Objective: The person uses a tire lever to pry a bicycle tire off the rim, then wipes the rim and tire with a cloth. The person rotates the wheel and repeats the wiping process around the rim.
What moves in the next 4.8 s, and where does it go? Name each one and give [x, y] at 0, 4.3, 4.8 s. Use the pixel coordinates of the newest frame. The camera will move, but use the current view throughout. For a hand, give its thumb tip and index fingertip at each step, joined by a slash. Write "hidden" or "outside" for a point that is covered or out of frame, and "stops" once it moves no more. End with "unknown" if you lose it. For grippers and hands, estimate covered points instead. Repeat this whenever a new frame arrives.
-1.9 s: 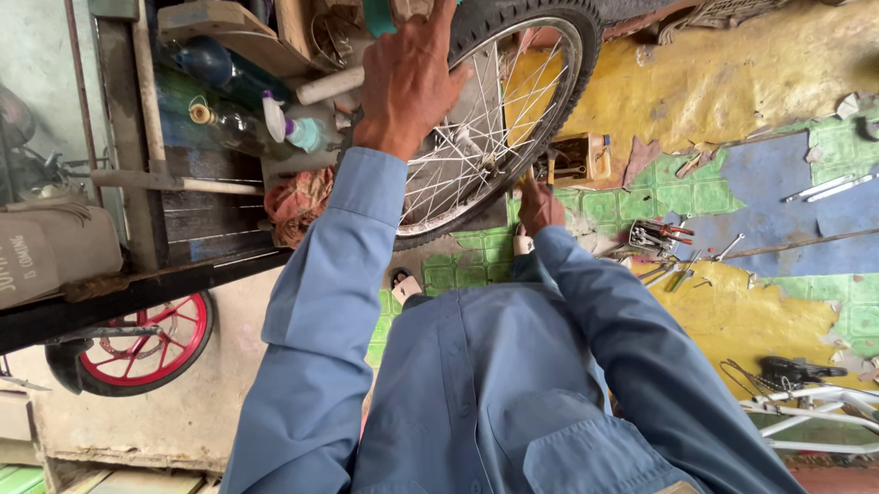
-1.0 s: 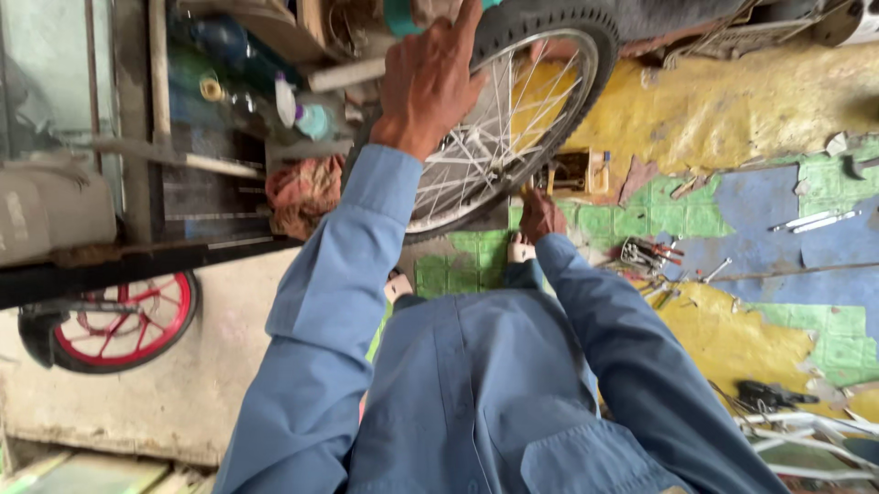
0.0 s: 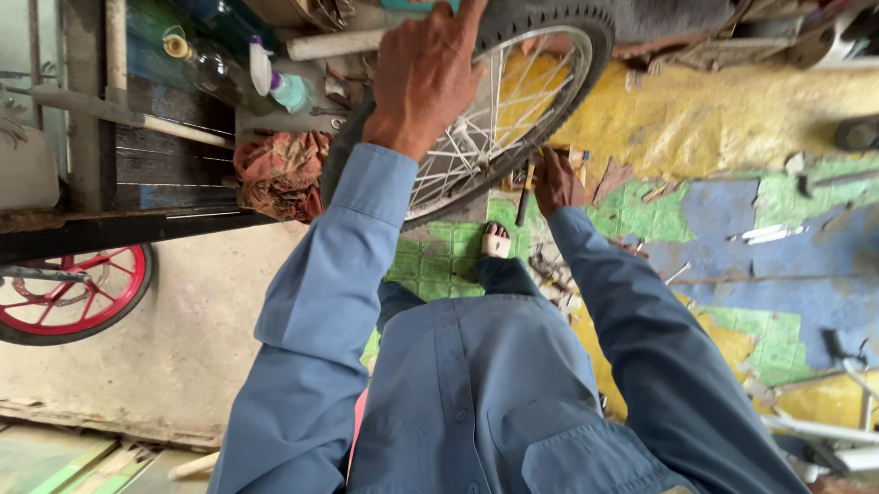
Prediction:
tire lever tool with yellow handle: [547, 156] [520, 168] [530, 156]
right hand: [534, 155]/[538, 137] [499, 169]/[498, 156] [517, 149]/[519, 144]

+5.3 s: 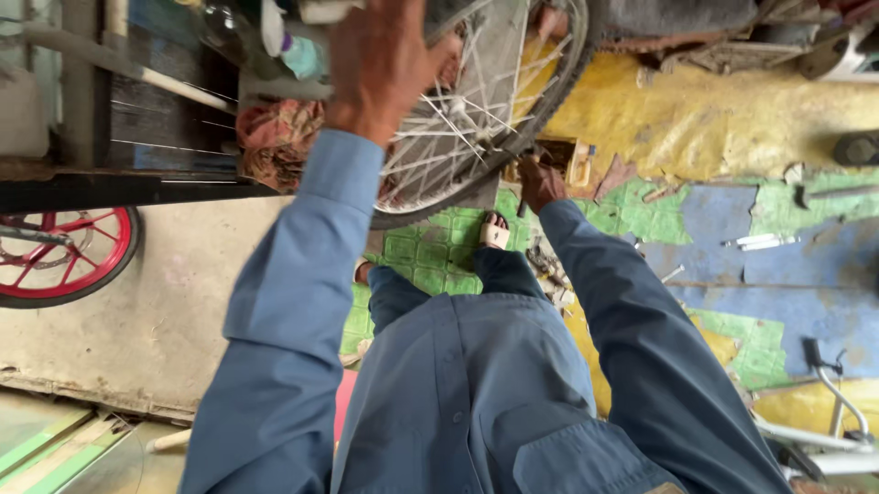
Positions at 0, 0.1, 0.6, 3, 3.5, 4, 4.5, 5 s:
spoked bicycle wheel with black tire: [456, 96] [461, 102] [473, 106] hidden [468, 109] [487, 107] [487, 109] [482, 112]
tire lever tool with yellow handle: [530, 159] [533, 154] [528, 164] [475, 200] stops
left hand: [471, 30]/outside [479, 33]/outside [493, 46]/outside unknown
right hand: [513, 154]/[510, 141] [514, 150]/[513, 148] [508, 168]/[509, 166] [468, 201]/[468, 195] [467, 200]/[469, 194] [463, 197]/[462, 189] [461, 194]/[468, 192] [464, 200]/[471, 201]

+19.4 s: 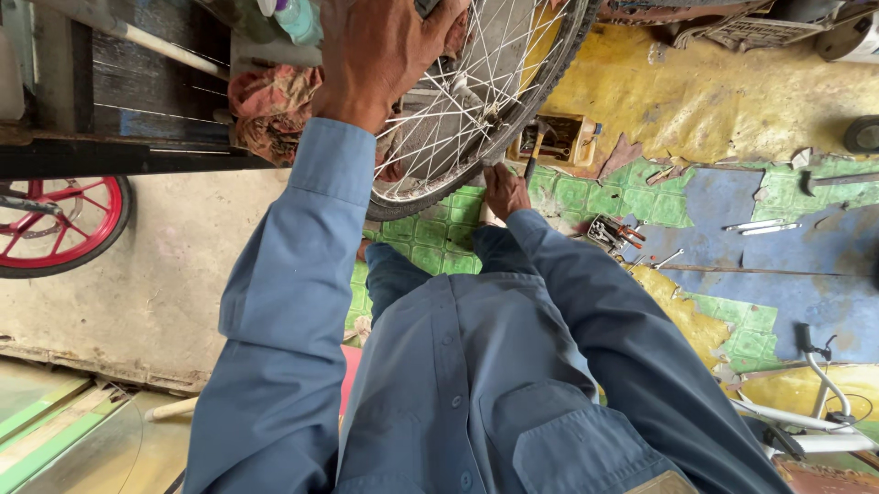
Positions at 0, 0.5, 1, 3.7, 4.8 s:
tire lever tool with yellow handle: [490, 169] [469, 185] [470, 187] [433, 241] [441, 231]
right hand: [477, 157]/[484, 173] [459, 172]/[460, 180] [462, 170]/[466, 179] [423, 205]/[421, 222] [426, 204]/[425, 227]

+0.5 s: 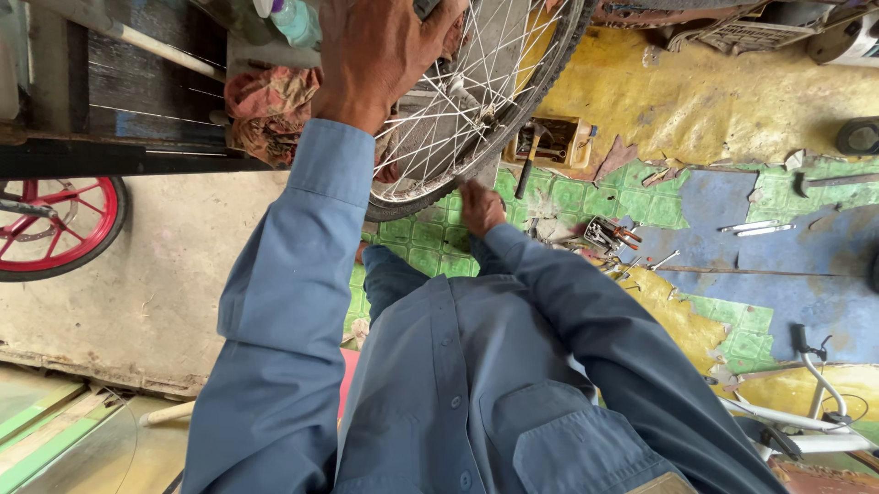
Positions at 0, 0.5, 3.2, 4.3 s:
tire lever tool with yellow handle: [466, 187] [466, 188] [429, 242] [438, 232]
right hand: [455, 173]/[456, 181] [458, 171]/[462, 180] [419, 206]/[418, 224] [422, 205]/[422, 228]

